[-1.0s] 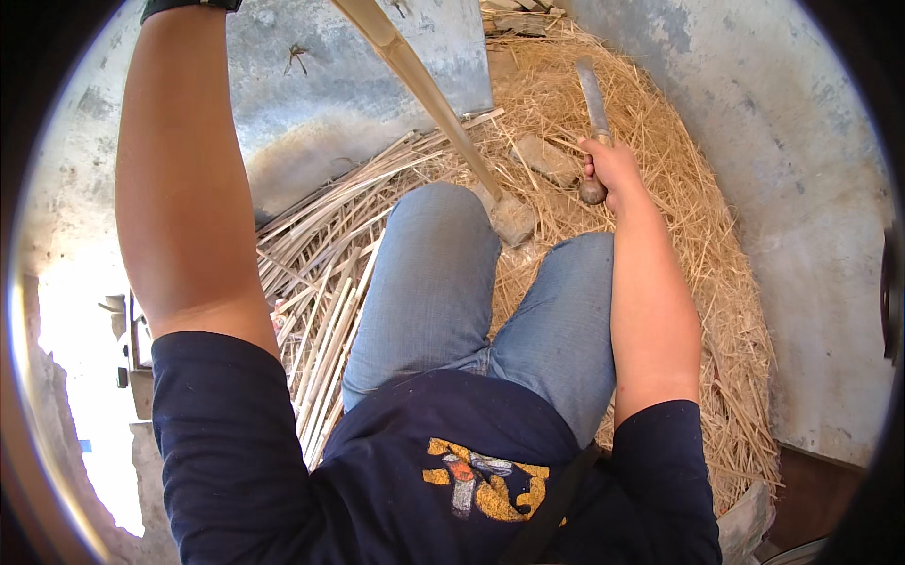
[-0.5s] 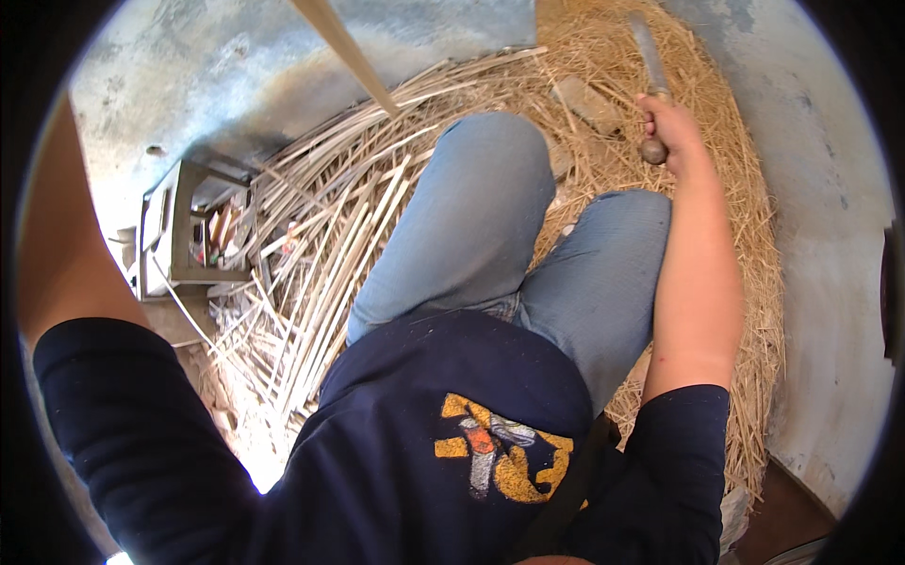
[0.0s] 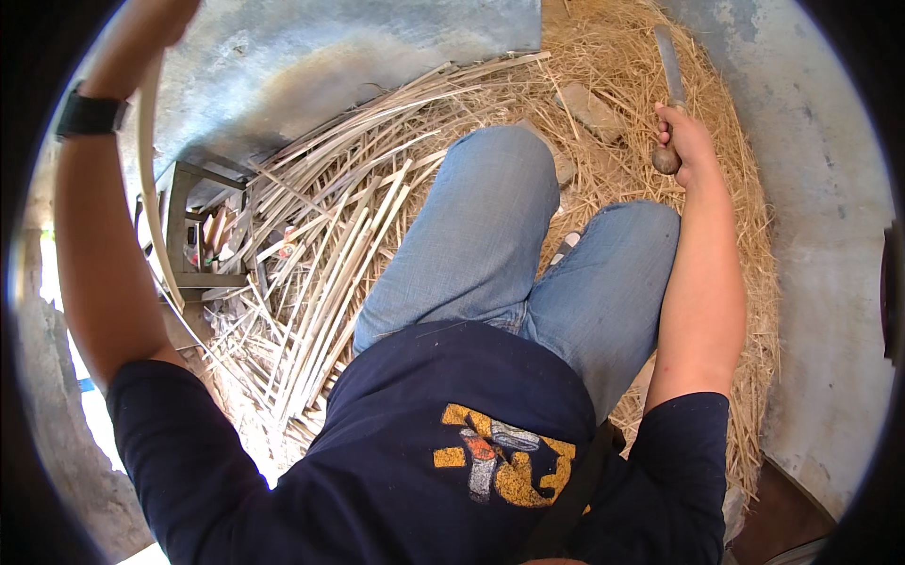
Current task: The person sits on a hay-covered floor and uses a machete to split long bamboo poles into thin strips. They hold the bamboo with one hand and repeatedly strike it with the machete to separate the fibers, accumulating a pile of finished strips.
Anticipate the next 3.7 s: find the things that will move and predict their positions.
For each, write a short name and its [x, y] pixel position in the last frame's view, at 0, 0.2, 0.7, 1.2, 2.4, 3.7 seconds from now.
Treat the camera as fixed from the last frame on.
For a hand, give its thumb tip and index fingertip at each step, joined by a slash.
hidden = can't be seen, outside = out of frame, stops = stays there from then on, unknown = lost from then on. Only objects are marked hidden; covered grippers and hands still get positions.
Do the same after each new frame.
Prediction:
machete: [672, 92] [672, 98] [668, 96] [687, 111] [674, 113] [662, 97]
long bamboo strip: [147, 148] [267, 24] [154, 155] [188, 301] hidden hidden
left hand: outside [307, 34]/[254, 68] [207, 3]/[190, 33] [202, 287]/[199, 309] [372, 328]/[358, 317] [335, 270]/[329, 266]
right hand: [655, 104]/[660, 115] [657, 115]/[663, 127] [658, 112]/[663, 123] [681, 130]/[686, 140] [672, 134]/[679, 142] [659, 114]/[666, 125]

